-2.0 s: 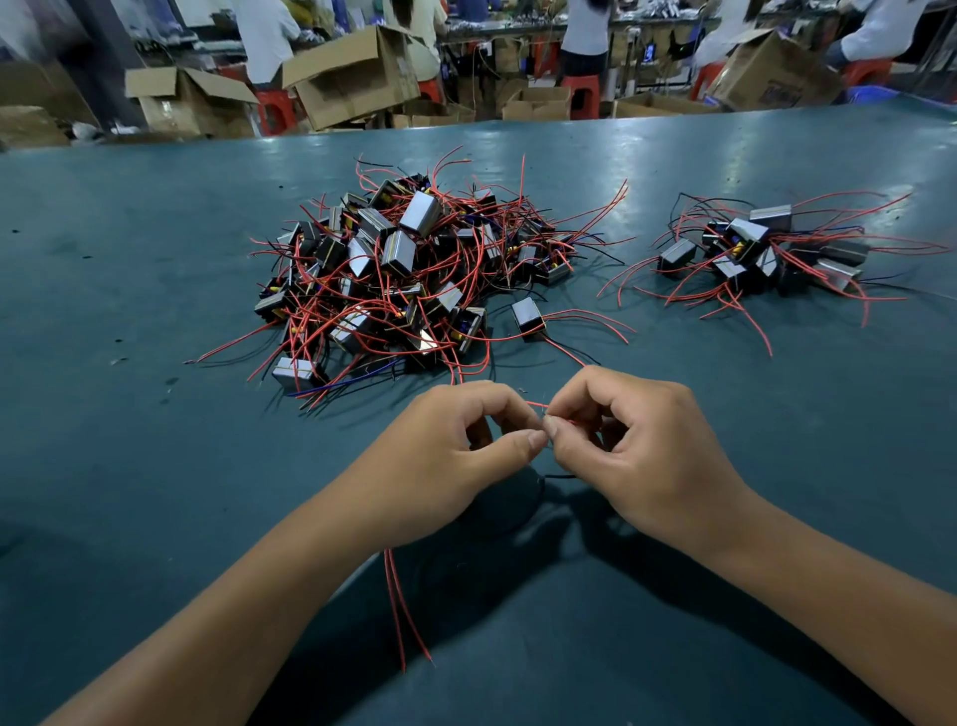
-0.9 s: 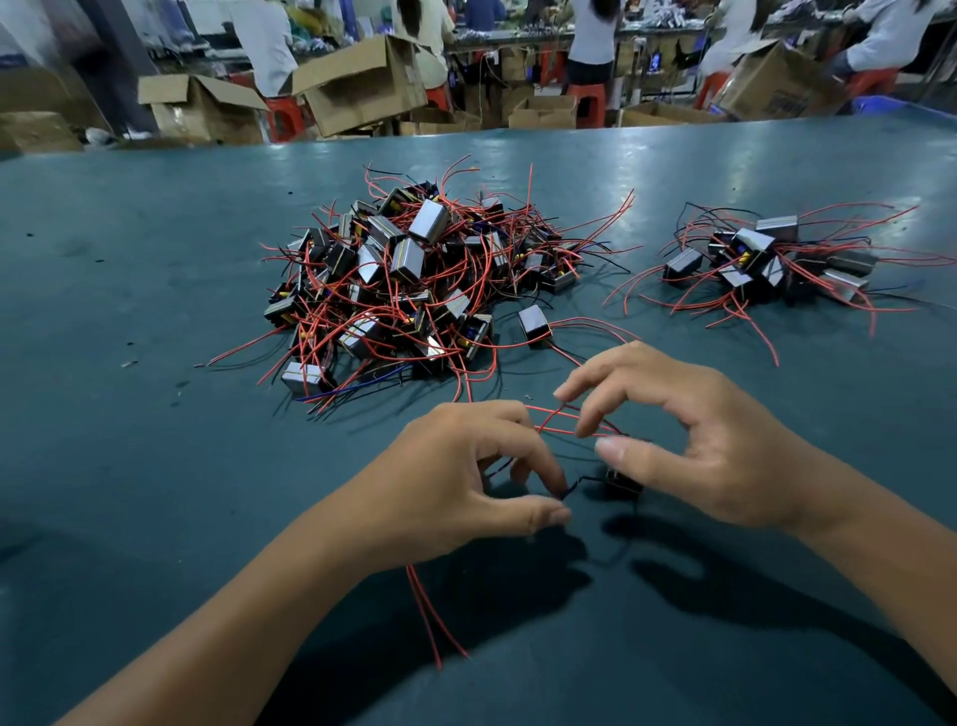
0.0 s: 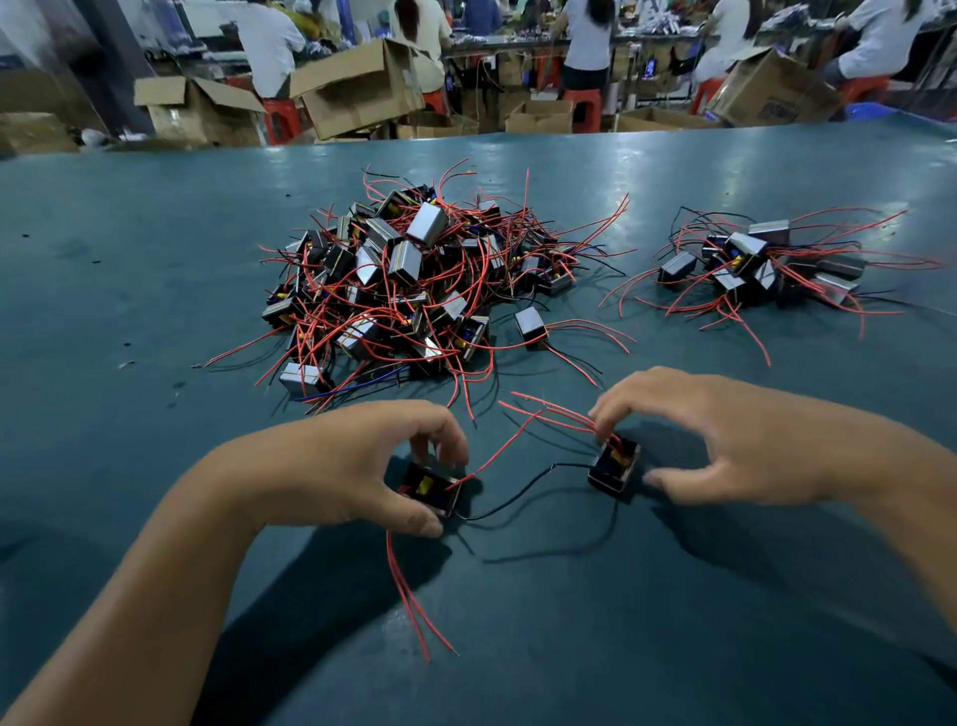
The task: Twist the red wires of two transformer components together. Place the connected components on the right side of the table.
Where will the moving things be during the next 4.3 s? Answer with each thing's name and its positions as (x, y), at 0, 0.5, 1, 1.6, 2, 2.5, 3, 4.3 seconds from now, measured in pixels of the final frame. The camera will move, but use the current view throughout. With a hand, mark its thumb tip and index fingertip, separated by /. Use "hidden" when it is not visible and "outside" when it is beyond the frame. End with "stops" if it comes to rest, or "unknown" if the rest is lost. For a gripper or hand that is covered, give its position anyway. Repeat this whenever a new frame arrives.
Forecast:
small grey transformer with red and black wires: (429, 489) (459, 451) (526, 415) (562, 398) (787, 167) (781, 217) (775, 263) (775, 263)
small grey transformer with red and black wires: (615, 463) (588, 433) (556, 411) (594, 391) (813, 161) (805, 204) (798, 245) (798, 245)
small grey transformer with red and black wires: (531, 326) (531, 326) (531, 326) (531, 326) (531, 326) (531, 326) (530, 324) (525, 458)
left hand: (441, 529)/(463, 465) (494, 464)/(463, 450) (534, 410)/(514, 400) (565, 434)/(535, 411) (529, 417)/(520, 424) (521, 413)/(515, 427) (502, 408)/(496, 426) (526, 474)/(531, 443)
right hand: (640, 480)/(594, 438) (578, 450)/(596, 427) (557, 402)/(561, 418) (567, 421)/(582, 415) (766, 187)/(805, 180) (751, 217)/(794, 204) (508, 318)/(558, 315) (540, 475)/(542, 442)

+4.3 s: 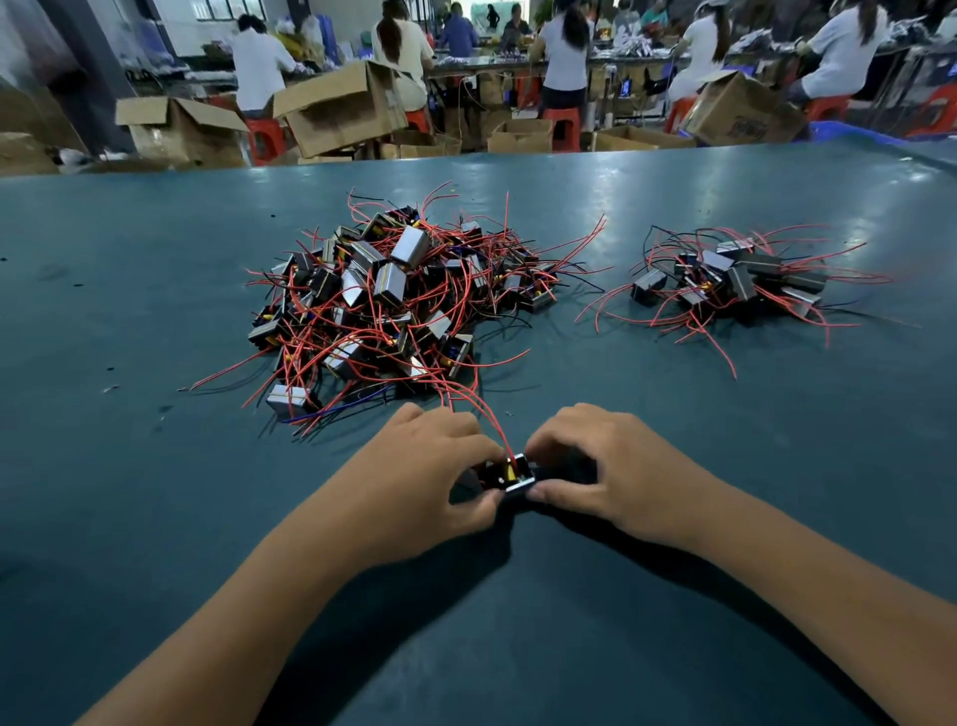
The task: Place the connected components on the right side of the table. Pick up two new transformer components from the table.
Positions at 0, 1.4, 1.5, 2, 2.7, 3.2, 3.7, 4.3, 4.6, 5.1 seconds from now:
small grey transformer with red and black wires: (508, 475) (501, 486) (498, 486) (499, 487) (494, 494) (473, 482) (454, 460) (445, 461) (425, 448) (426, 451)
small grey transformer with red and black wires: (540, 298) (540, 298) (540, 298) (540, 298) (540, 298) (540, 298) (540, 298) (583, 321) (592, 414) (579, 433)
left hand: (510, 490)/(515, 459) (478, 494)/(510, 485) (481, 497)/(510, 486) (462, 500)/(501, 498) (487, 516)/(490, 510) (488, 510)/(476, 479) (496, 479)/(490, 418) (490, 469)/(467, 441) (466, 458)/(445, 431) (468, 466)/(458, 411)
right hand: (524, 490)/(526, 457) (540, 456)/(508, 414) (546, 452)/(512, 416) (537, 461)/(514, 424) (535, 461)/(513, 424) (568, 345)/(556, 328) (522, 296)/(559, 296) (569, 322)/(585, 320) (575, 430)/(603, 405) (574, 412)/(581, 390)

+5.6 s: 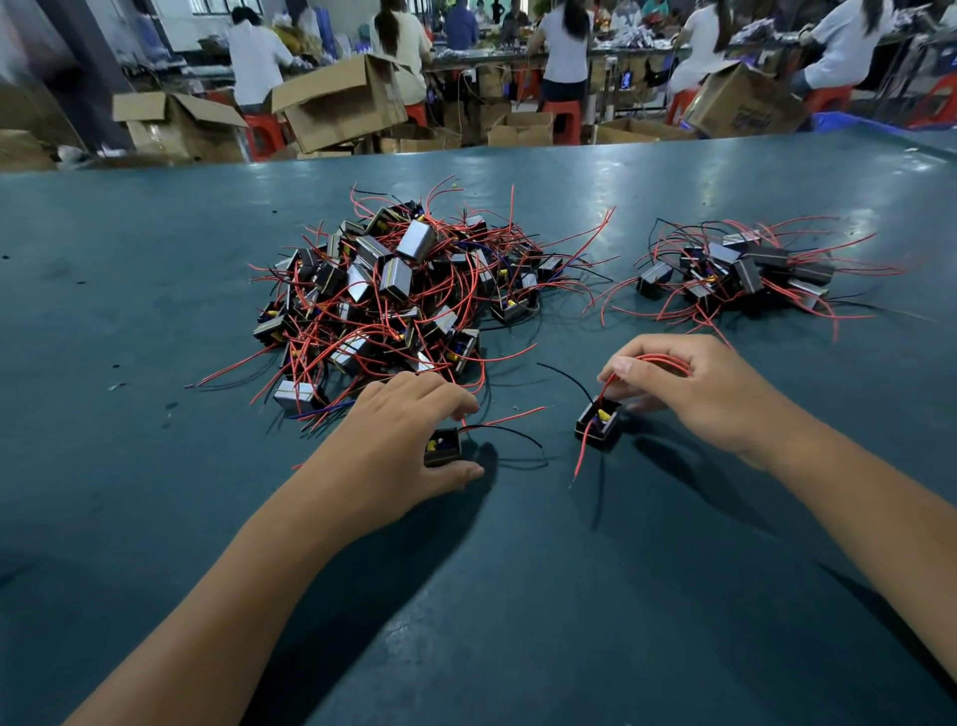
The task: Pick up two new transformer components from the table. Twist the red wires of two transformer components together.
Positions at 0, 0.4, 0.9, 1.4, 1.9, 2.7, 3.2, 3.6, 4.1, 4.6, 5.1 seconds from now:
small grey transformer with red and black wires: (601, 424) (582, 479) (565, 508) (562, 508) (563, 506) (555, 505) (561, 510) (572, 521) (574, 531) (571, 524) (579, 495)
left hand: (484, 471)/(479, 409) (517, 499)/(511, 416) (571, 527)/(548, 435) (555, 527)/(543, 464) (568, 538)/(549, 499) (544, 505)/(534, 489) (538, 505)/(526, 502) (544, 526)/(541, 527) (550, 539)/(548, 536) (566, 524)/(528, 510) (458, 404)/(451, 394)
right hand: (613, 363)/(606, 382) (593, 412)/(592, 430) (583, 433)/(582, 460) (665, 494)/(631, 491) (556, 445)/(620, 462) (560, 490)/(566, 487) (550, 538)/(551, 530) (577, 505)/(583, 503) (585, 521)/(590, 516) (576, 543)/(569, 523) (581, 506)/(595, 501)

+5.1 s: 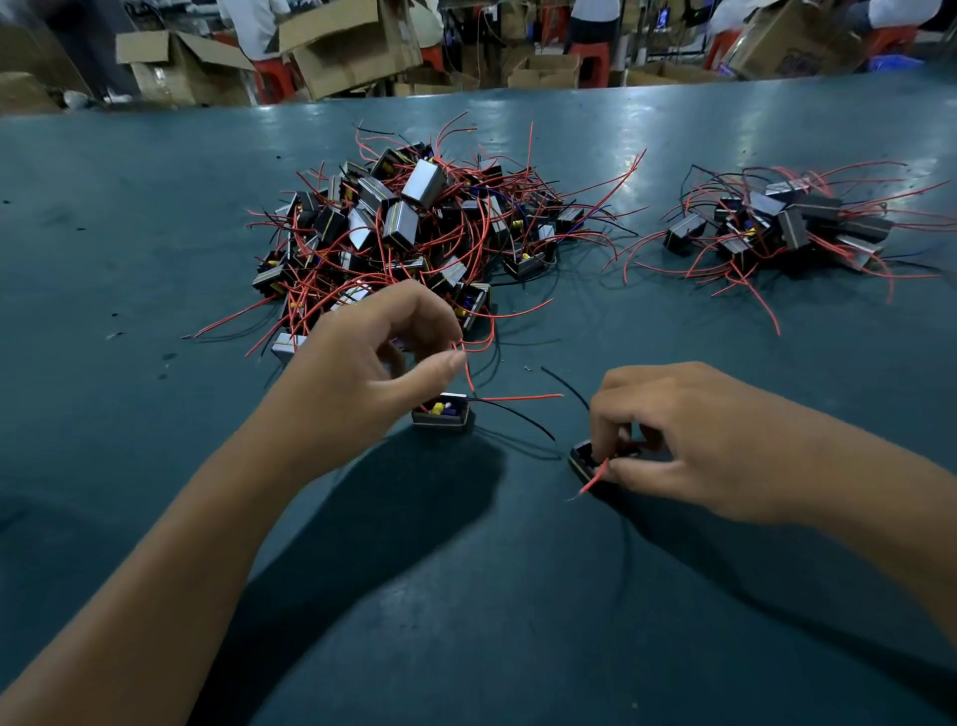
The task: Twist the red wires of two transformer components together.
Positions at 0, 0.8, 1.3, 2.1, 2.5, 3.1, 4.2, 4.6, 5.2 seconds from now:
small grey transformer with red and black wires: (441, 410) (444, 429) (446, 429) (441, 433) (449, 454) hidden hidden hidden hidden
small grey transformer with red and black wires: (592, 461) (614, 420) (612, 421) (616, 422) (622, 440) (614, 457) (593, 453) stops
left hand: (462, 359)/(455, 348) (462, 399)/(464, 394) (497, 412)/(482, 404) (452, 395)/(480, 401) (491, 426)/(474, 398) (522, 373)/(522, 388) (536, 366)/(527, 379) (537, 367)/(527, 385) (545, 371)/(531, 390)
right hand: (593, 473)/(609, 468) (614, 428)/(634, 426) (613, 430)/(633, 429) (588, 416)/(586, 402) (589, 386)/(586, 362) (573, 385)/(563, 387) (563, 369)/(549, 366) (555, 368)/(548, 371) (552, 365)/(550, 372)

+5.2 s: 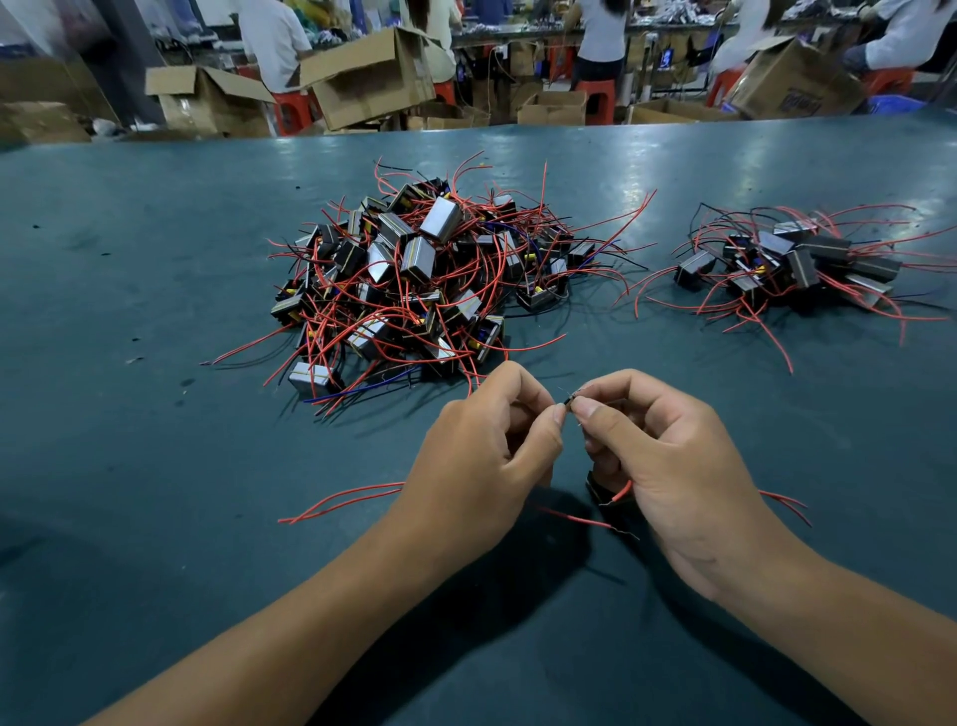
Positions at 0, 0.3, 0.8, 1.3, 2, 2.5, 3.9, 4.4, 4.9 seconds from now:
left hand: (564, 408)/(550, 427) (568, 411)/(553, 428) (544, 388)/(544, 391) (551, 420)/(534, 460) (549, 437)/(548, 415) (559, 431)/(547, 440) (564, 420)/(544, 429) (537, 414)/(540, 412) (546, 418)/(541, 411)
right hand: (569, 402)/(568, 410) (567, 401)/(566, 412) (566, 407)/(572, 423) (554, 449)/(558, 455) (558, 454)/(566, 461) (560, 460)/(568, 466) (561, 447)/(572, 458) (563, 432)/(573, 445) (559, 446)/(562, 458)

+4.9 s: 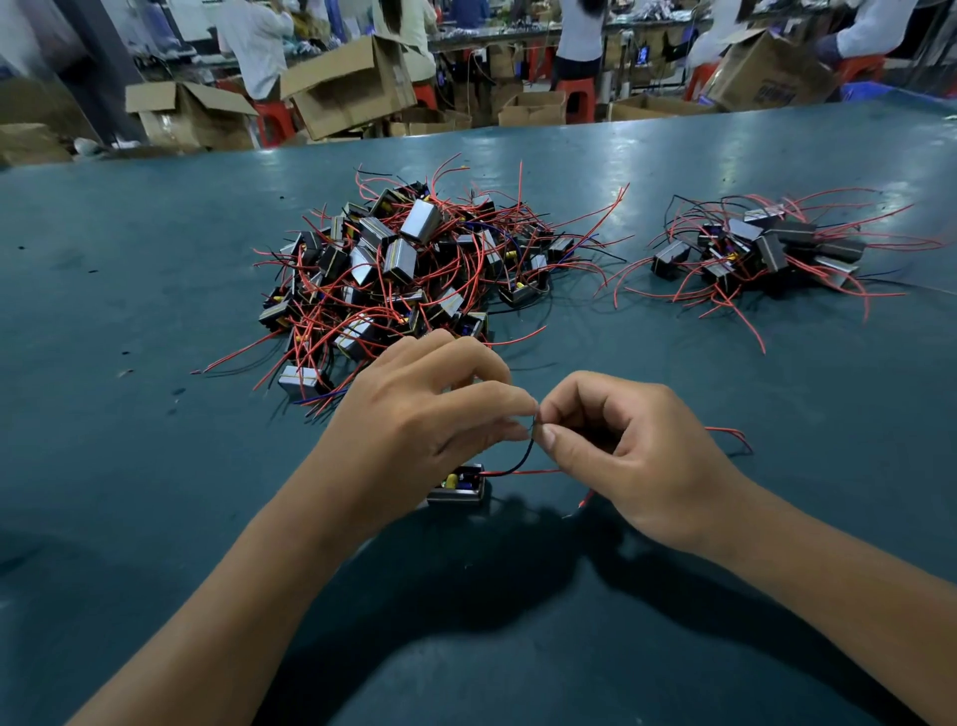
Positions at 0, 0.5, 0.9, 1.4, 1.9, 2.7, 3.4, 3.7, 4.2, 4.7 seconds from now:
small grey transformer with red and black wires: (458, 485) (470, 490) (472, 488) (476, 490) (489, 458) (496, 456) hidden hidden hidden hidden
small grey transformer with red and black wires: hidden hidden hidden hidden hidden (631, 442) (620, 446) (613, 453) stops
left hand: (523, 406)/(520, 399) (534, 412)/(523, 421) (535, 415)/(522, 442) (530, 410)/(517, 449) (552, 465)/(548, 437) (555, 436)/(534, 440) (543, 408)/(537, 422) (546, 404)/(543, 419) (544, 404)/(538, 421) (552, 409)/(544, 421)
right hand: (537, 432)/(540, 443) (538, 438)/(548, 446) (534, 436)/(545, 445) (535, 434)/(542, 446) (566, 381)/(571, 396) (604, 371)/(587, 366) (574, 383)/(576, 385) (560, 393)/(558, 398) (560, 393)/(556, 400) (551, 394)/(553, 403)

